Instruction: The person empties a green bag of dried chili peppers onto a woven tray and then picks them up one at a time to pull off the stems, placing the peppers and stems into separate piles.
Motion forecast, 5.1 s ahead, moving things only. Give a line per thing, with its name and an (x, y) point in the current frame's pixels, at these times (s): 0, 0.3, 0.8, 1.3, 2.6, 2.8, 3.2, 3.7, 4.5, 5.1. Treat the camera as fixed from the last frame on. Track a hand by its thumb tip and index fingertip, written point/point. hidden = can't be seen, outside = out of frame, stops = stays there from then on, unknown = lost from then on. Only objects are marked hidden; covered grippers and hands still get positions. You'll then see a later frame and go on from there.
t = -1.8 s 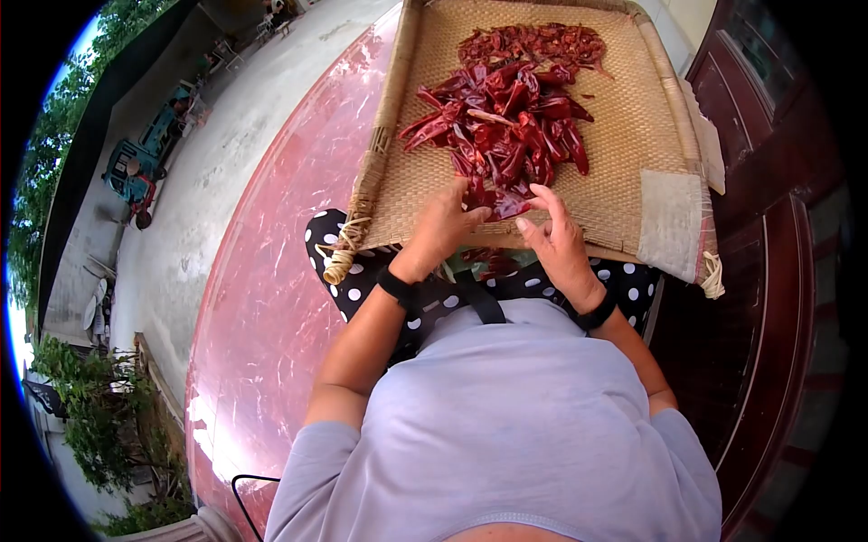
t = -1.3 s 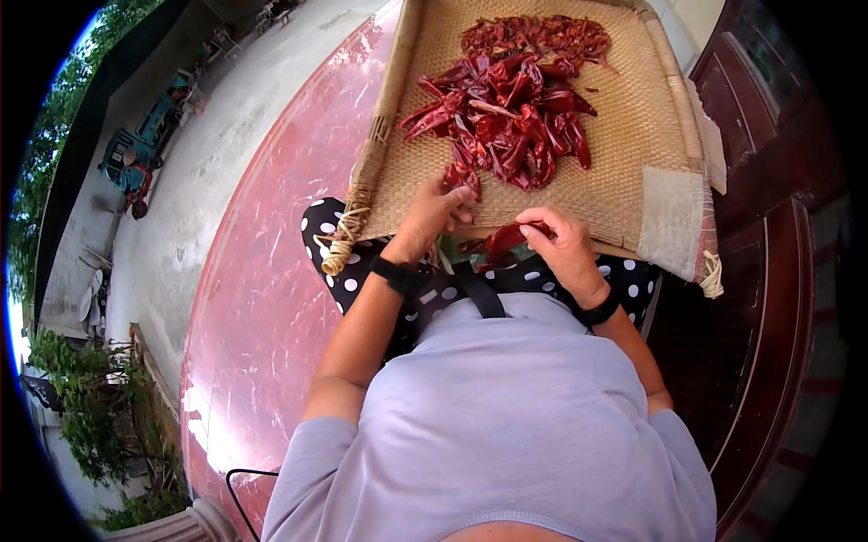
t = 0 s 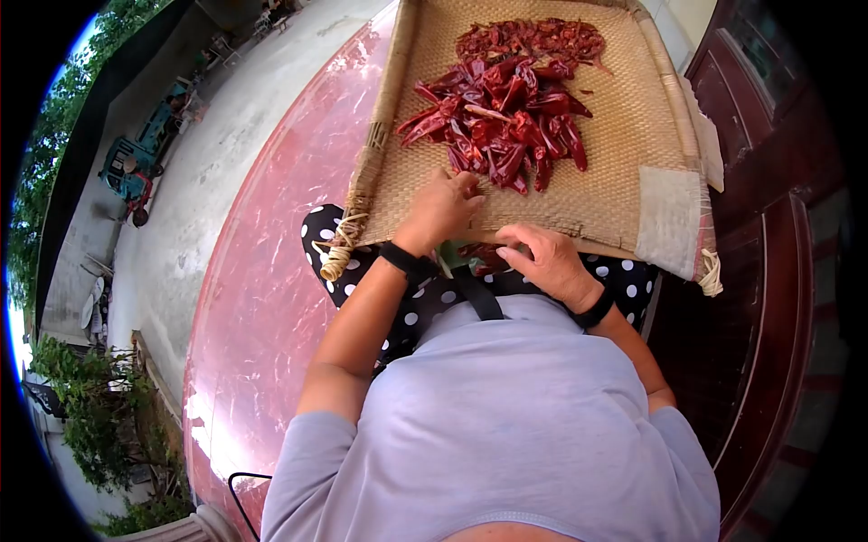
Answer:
dried red chili pepper: hidden (457, 179) (505, 233) hidden hidden hidden hidden hidden hidden hidden
left hand: (474, 202)/(472, 187) (463, 194)/(455, 181) (500, 217)/(499, 204) (505, 218)/(516, 199) (483, 200)/(486, 181) (487, 195)/(484, 184) (480, 186)/(471, 178) (471, 181)/(465, 178) (494, 179)/(495, 180) (498, 196)/(502, 176)
right hand: (506, 252)/(506, 242) (515, 240)/(511, 225) (521, 235)/(519, 221) (514, 247)/(512, 232) (510, 254)/(507, 233) (513, 251)/(508, 233) (517, 239)/(512, 227) (542, 187)/(535, 180) (510, 162)/(509, 156) (538, 151)/(533, 152)

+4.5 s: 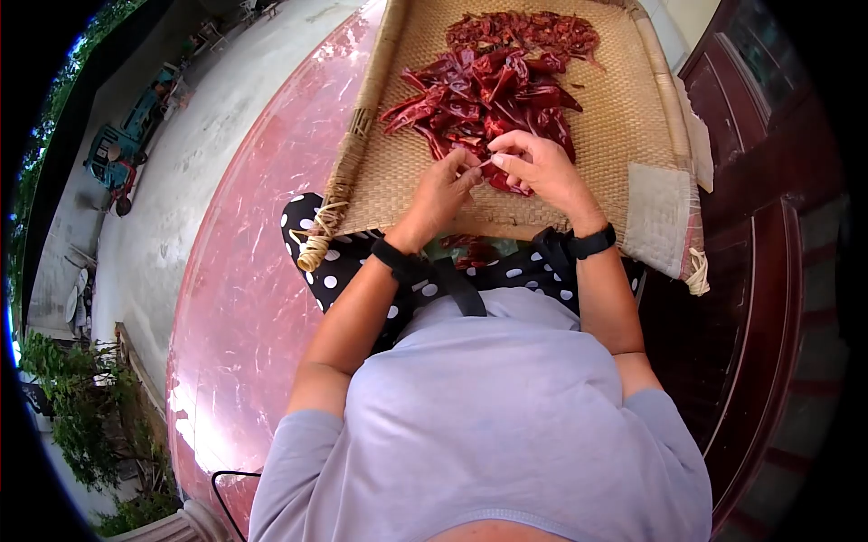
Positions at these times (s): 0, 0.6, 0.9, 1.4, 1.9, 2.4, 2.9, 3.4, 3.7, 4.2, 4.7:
dried red chili pepper: (505, 180) (509, 177) (497, 207) hidden hidden hidden hidden hidden hidden hidden hidden
dried red chili pepper: hidden hidden (472, 166) (471, 167) (481, 189) (475, 246) hidden hidden hidden hidden hidden
dried red chili pepper: hidden hidden hidden hidden hidden hidden (463, 152) (470, 158) (493, 172) (478, 230) hidden
left hand: (479, 169)/(481, 171) (482, 187)/(487, 167) (455, 178)/(453, 170) (462, 178)/(457, 170) (463, 180)/(460, 175) (440, 175)/(439, 172) (454, 173)/(439, 148) (452, 192)/(460, 148) (455, 191)/(475, 144) (463, 171)/(462, 160) (455, 189)/(455, 183)
right hand: (497, 152)/(495, 147) (526, 142)/(521, 143) (495, 198)/(494, 195) (483, 181)/(492, 163) (495, 168)/(494, 167) (470, 224)/(471, 213) (482, 191)/(482, 187) (498, 152)/(499, 141) (513, 148)/(507, 146) (482, 223)/(479, 217) (506, 185)/(504, 177)

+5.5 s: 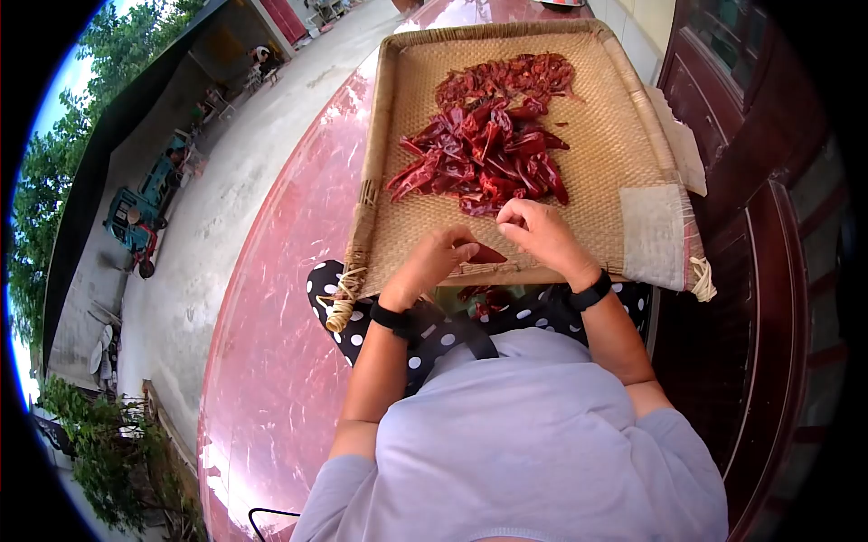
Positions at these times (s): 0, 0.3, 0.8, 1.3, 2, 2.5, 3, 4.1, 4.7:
dried red chili pepper: hidden hidden (535, 199) (488, 242) hidden hidden hidden hidden hidden
dried red chili pepper: hidden hidden (485, 216) (485, 216) (488, 224) (481, 280) (485, 303) hidden hidden
dried red chili pepper: hidden hidden hidden hidden hidden (532, 188) (533, 186) (479, 242) hidden
left hand: (477, 254)/(474, 252) (474, 279)/(475, 273) (474, 250)/(473, 240) (479, 242)/(473, 235) (473, 269)/(462, 263) (466, 269)/(457, 272) (479, 296)/(473, 292) (475, 255)/(470, 255) (439, 323)/(448, 320)
right hand: (505, 230)/(505, 223) (518, 226)/(519, 209) (542, 211)/(544, 196) (511, 235)/(500, 222) (516, 226)/(511, 212) (532, 207)/(540, 193) (529, 204)/(545, 200) (489, 235)/(486, 232) (492, 284)/(487, 271)

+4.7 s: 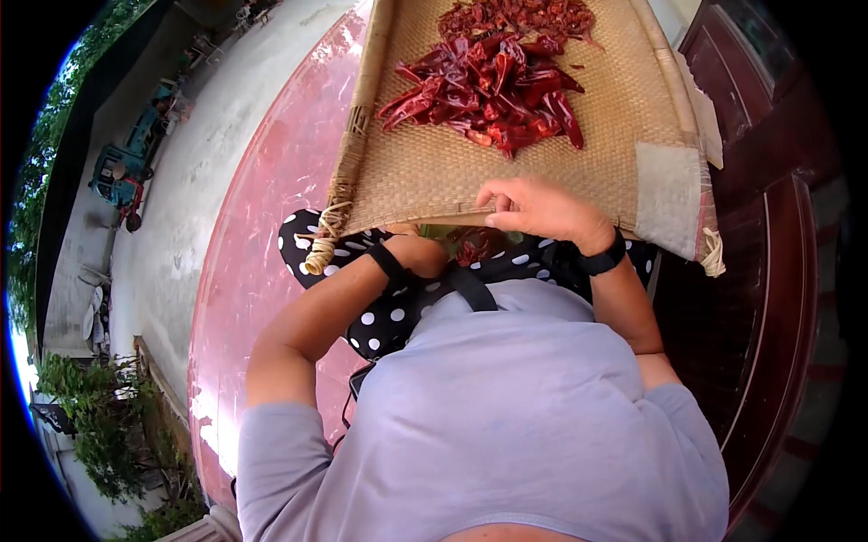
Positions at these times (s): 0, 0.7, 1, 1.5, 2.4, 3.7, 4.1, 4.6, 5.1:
dried red chili pepper: hidden hidden hidden hidden hidden hidden (515, 136) (513, 137) (478, 189)
left hand: (430, 265)/(439, 262) (418, 278)/(417, 273) (419, 275)/(416, 270) (428, 243)/(427, 238) (428, 273)/(427, 271) (427, 250)/(427, 240) (429, 246)/(433, 239) (430, 244)/(433, 236) (466, 246)/(462, 236)
right hand: (494, 226)/(490, 211) (503, 196)/(501, 188) (506, 194)/(501, 184) (507, 189)/(503, 182) (507, 183)/(501, 178) (513, 177)/(512, 170) (527, 150)/(525, 127) (526, 152)/(529, 139) (501, 189)/(498, 185)

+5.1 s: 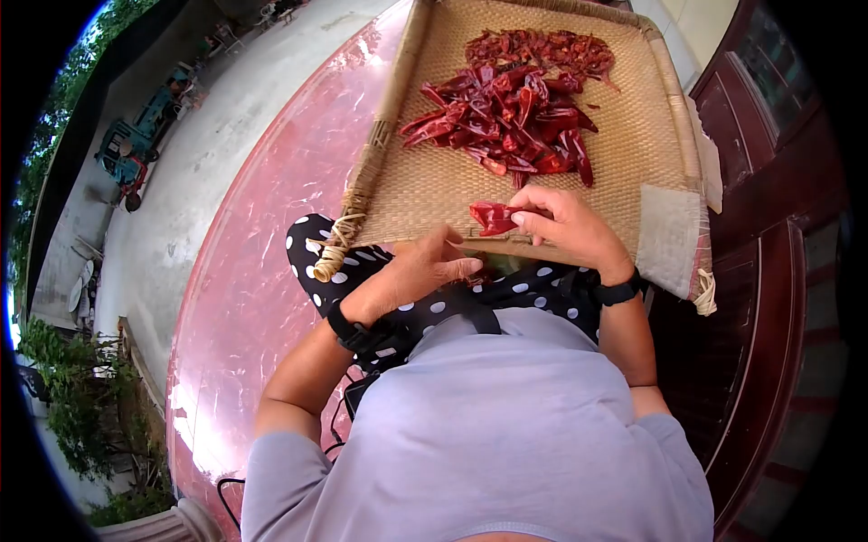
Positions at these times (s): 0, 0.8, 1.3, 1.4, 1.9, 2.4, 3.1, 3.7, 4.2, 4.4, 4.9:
dried red chili pepper: hidden hidden (518, 174) (517, 177) (483, 200) (490, 229) hidden hidden hidden hidden hidden
dried red chili pepper: hidden hidden hidden hidden hidden hidden hidden (543, 175) (489, 227) (490, 231) (492, 264)
long dried red chili pepper: (582, 161) (582, 161) (582, 161) (582, 161) (582, 161) (582, 161) (582, 161) (582, 161) (573, 149) (577, 155) (513, 203)
left hand: (477, 270)/(473, 260) (486, 216)/(487, 203) (478, 180)/(481, 173) (476, 182)/(479, 173) (484, 181)/(486, 184) (497, 206)/(495, 208) (490, 199)/(491, 201) (493, 199)/(493, 192) (495, 207)/(491, 209) (498, 208)/(495, 212) (497, 204)/(500, 186)
right hand: (517, 219)/(513, 215) (512, 213)/(516, 197) (536, 175)/(535, 161) (531, 179)/(527, 164) (504, 200)/(499, 187) (521, 187)/(525, 174) (536, 184)/(543, 168) (549, 185)/(550, 169) (566, 177)/(576, 152) (582, 177)/(592, 154) (535, 214)/(524, 197)

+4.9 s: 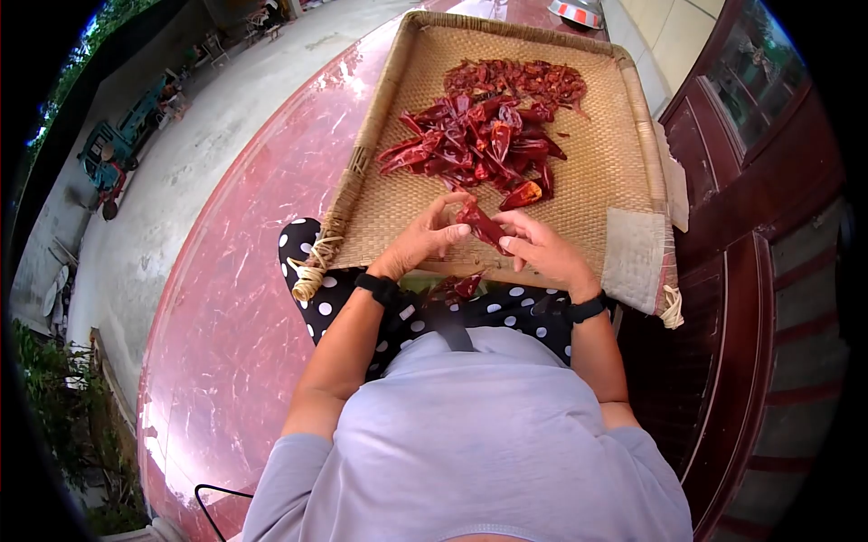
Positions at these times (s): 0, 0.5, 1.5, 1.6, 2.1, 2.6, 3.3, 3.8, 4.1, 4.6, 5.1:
red-orange dried chili pepper: (521, 195) (521, 195) (532, 212) (520, 217) (467, 247) (442, 286) hidden hidden hidden hidden hidden
dried red chili pepper: hidden hidden (514, 199) (514, 199) (513, 208) (514, 206) (471, 229) hidden hidden hidden hidden
dried red chili pepper: hidden hidden hidden hidden hidden hidden hidden hidden (532, 164) (466, 224) (448, 253)
left hand: (469, 229)/(472, 212) (464, 229)/(464, 223) (461, 231)/(465, 228) (463, 228)/(466, 225) (457, 230)/(461, 230) (454, 227)/(460, 232) (450, 207)/(460, 215) (447, 209)/(455, 206) (450, 215)/(455, 210) (450, 207)/(456, 197) (458, 227)/(461, 227)
right hand: (504, 238)/(494, 222) (497, 247)/(484, 239) (544, 210)/(548, 204) (534, 214)/(538, 208) (508, 218)/(513, 202) (522, 217)/(521, 201) (491, 236)/(488, 231) (489, 236)/(492, 220) (533, 174)/(531, 150) (463, 232)/(462, 216) (509, 195)/(507, 178)

